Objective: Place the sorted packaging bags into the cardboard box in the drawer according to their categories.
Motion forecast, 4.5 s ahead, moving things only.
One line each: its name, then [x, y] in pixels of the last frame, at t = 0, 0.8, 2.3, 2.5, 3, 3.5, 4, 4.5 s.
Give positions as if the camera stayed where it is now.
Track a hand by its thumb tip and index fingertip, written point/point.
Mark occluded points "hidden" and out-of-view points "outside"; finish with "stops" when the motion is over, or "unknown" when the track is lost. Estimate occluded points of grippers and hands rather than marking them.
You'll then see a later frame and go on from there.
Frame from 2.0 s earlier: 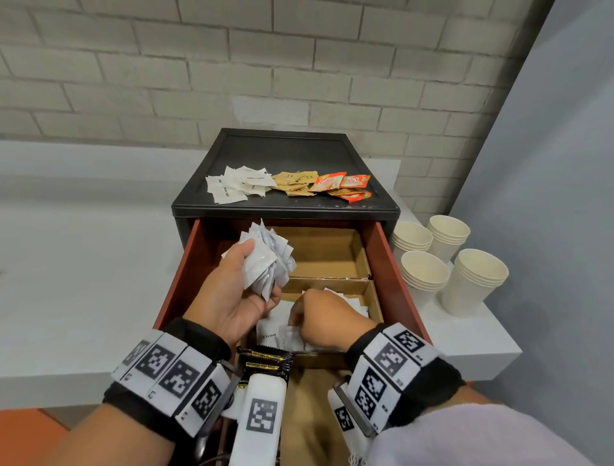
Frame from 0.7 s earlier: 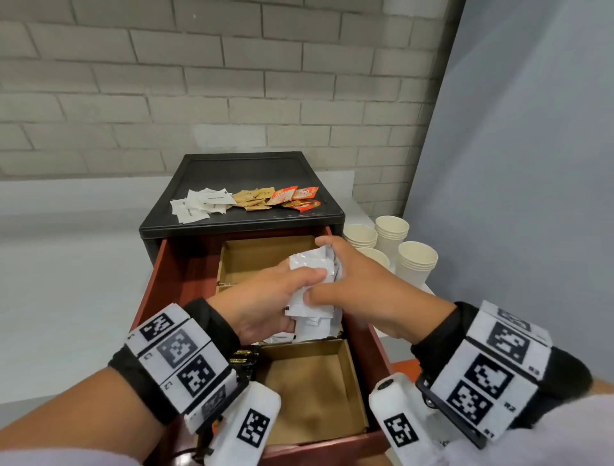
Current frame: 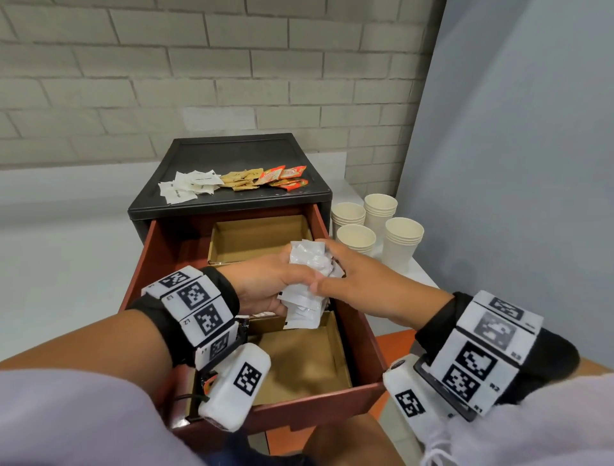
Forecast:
first bunch of white creamer packets: [307, 282] [319, 313] [314, 343] [306, 318] [286, 280] [281, 277] [277, 269] [293, 282]
left hand: [324, 286]/[332, 265] [337, 331]/[325, 291] [320, 367]/[318, 322] [318, 338]/[311, 297] [296, 294]/[310, 275] [286, 286]/[310, 263] [278, 300]/[297, 275] [290, 323]/[311, 279]
right hand: [307, 283]/[298, 247] [337, 300]/[334, 255] [332, 303]/[336, 255] [326, 288]/[326, 249] [286, 300]/[271, 237] [279, 293]/[266, 246] [271, 289]/[263, 240] [289, 304]/[273, 265]

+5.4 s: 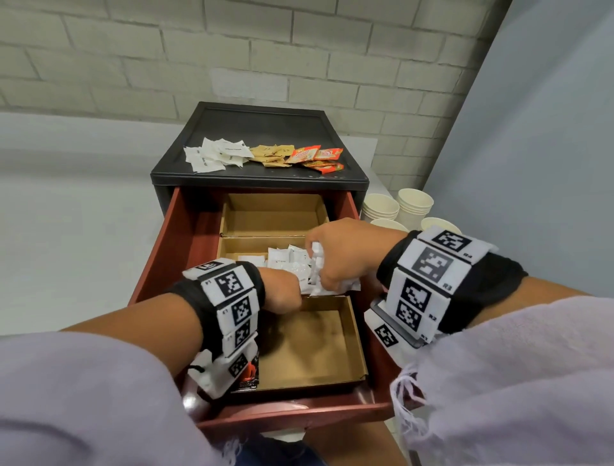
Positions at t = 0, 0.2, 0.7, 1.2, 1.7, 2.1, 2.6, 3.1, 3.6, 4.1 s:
first bunch of white creamer packets: [319, 271] [309, 273] [277, 335] [280, 336] [289, 343] [289, 343] [289, 343] [288, 349] stops
divided brown cardboard box: [278, 269] [270, 268] [245, 270] stops
left hand: [292, 303]/[290, 308] [277, 307]/[277, 309] [245, 309]/[246, 307] [261, 333]/[256, 322] [264, 351]/[260, 333] [261, 332]/[260, 324] [259, 369]/[256, 349] [267, 368]/[270, 357] [281, 366]/[278, 364] [283, 378]/[268, 366]
right hand: [336, 284]/[312, 262] [324, 287]/[302, 264] [283, 347]/[263, 319] [294, 359]/[270, 304] [309, 316]/[301, 295] [315, 286]/[309, 295] [302, 287]/[288, 292] [293, 345]/[296, 330] [309, 344]/[306, 345] [294, 363]/[310, 352]

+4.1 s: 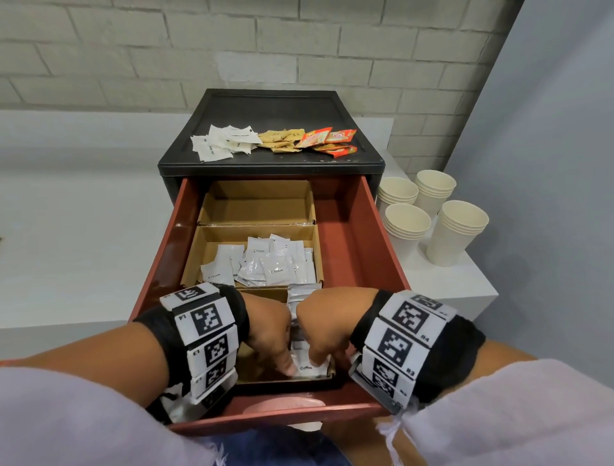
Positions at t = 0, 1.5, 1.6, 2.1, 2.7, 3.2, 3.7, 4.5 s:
second bunch of white creamer packets: [264, 262] [262, 242] [260, 236] [295, 253] [289, 248] [289, 247] [296, 225] [317, 168]
right hand: [308, 356]/[324, 345] [292, 239]/[296, 238] [285, 242]/[299, 240] [304, 263]/[309, 266] [294, 275]/[309, 268] [285, 267]/[305, 270] [291, 252]/[298, 238] [308, 180]/[324, 157]

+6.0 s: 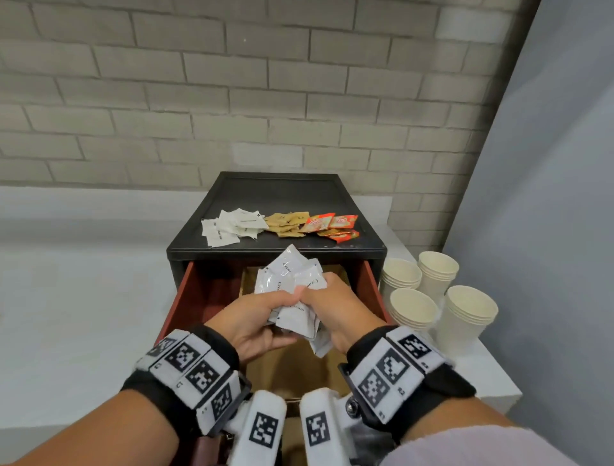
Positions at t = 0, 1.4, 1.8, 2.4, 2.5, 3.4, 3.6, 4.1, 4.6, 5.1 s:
second bunch of white creamer packets: [293, 293] [273, 283] [275, 286] [276, 288] [275, 287] [277, 285] [277, 283] [275, 283] [287, 299] [285, 296]
small stack of white creamer packets: hidden [327, 288] [311, 319] [322, 291] [316, 292] [339, 273] [335, 275] [328, 281] [320, 285] [331, 279]
left hand: [303, 299]/[307, 297] [279, 282]/[273, 270] [282, 287]/[279, 275] [284, 286]/[280, 275] [283, 285]/[280, 274] [284, 283]/[282, 273] [283, 283]/[281, 270] [281, 285]/[279, 273] [294, 304]/[294, 289] [292, 301]/[293, 282]
right hand: [293, 290]/[298, 281] [319, 286]/[322, 272] [302, 307]/[304, 285] [330, 284]/[327, 271] [324, 287]/[313, 273] [346, 276]/[339, 267] [335, 267]/[340, 269] [329, 278]/[322, 260] [298, 292]/[320, 261] [315, 283]/[320, 264]

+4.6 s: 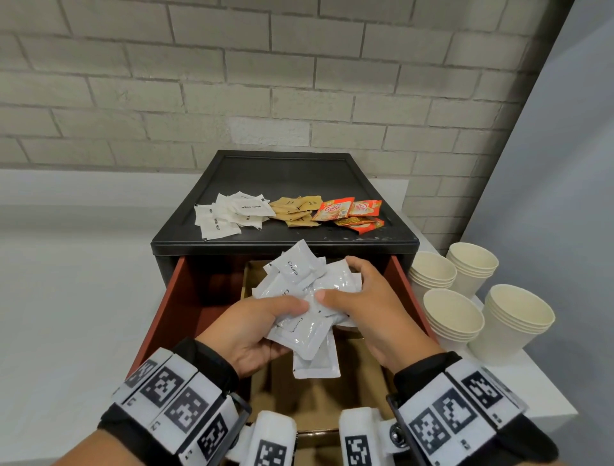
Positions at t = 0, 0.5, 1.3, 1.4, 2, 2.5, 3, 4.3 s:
second bunch of white creamer packets: [299, 303] [297, 300] [305, 320] [305, 320] [309, 336] [308, 337] [301, 329] [291, 306]
small stack of white creamer packets: [340, 284] [354, 279] [364, 269] [365, 271] [359, 277] [352, 281] [350, 283] [326, 319]
left hand: [309, 310]/[307, 290] [307, 306]/[306, 281] [310, 331]/[315, 309] [311, 330]/[316, 307] [315, 344]/[323, 319] [312, 341]/[322, 318] [309, 333]/[319, 304] [307, 316]/[305, 291]
right hand: [313, 295]/[337, 255] [334, 284]/[340, 260] [345, 267]/[357, 246] [345, 267]/[354, 247] [337, 272]/[350, 255] [339, 276]/[341, 263] [338, 277]/[336, 262] [303, 316]/[325, 280]

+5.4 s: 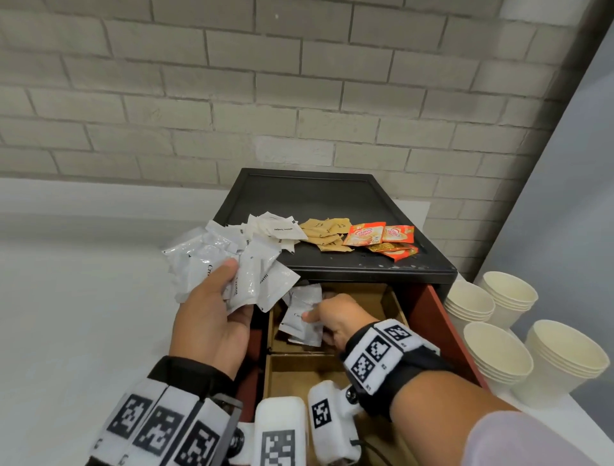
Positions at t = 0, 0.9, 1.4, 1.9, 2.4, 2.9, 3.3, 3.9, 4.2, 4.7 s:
second bunch of white creamer packets: [225, 266] [232, 270] [235, 269] [238, 270] [253, 277] [276, 291] [275, 280] [282, 286] [295, 293] [281, 284]
small stack of white creamer packets: [302, 314] [294, 314] [290, 309] [289, 312] [297, 332] [307, 338] [320, 345] stops
few white creamer packets: hidden hidden hidden hidden hidden [323, 309] [339, 297] [345, 290] stops
left hand: [233, 261]/[235, 252] [244, 258]/[237, 245] [245, 258]/[236, 247] [249, 259]/[238, 247] [268, 267]/[259, 257] [294, 285]/[285, 262] [296, 293]/[287, 270] [304, 296]/[303, 284] [309, 303]/[302, 285] [305, 304]/[298, 284]
right hand: [303, 321]/[307, 314] [296, 328]/[308, 314] [298, 316]/[308, 309] [294, 314]/[306, 313] [297, 316]/[294, 316] [307, 293]/[299, 292] [338, 289]/[331, 281] [346, 280]/[343, 265] [339, 283]/[343, 271] [354, 281]/[353, 265]

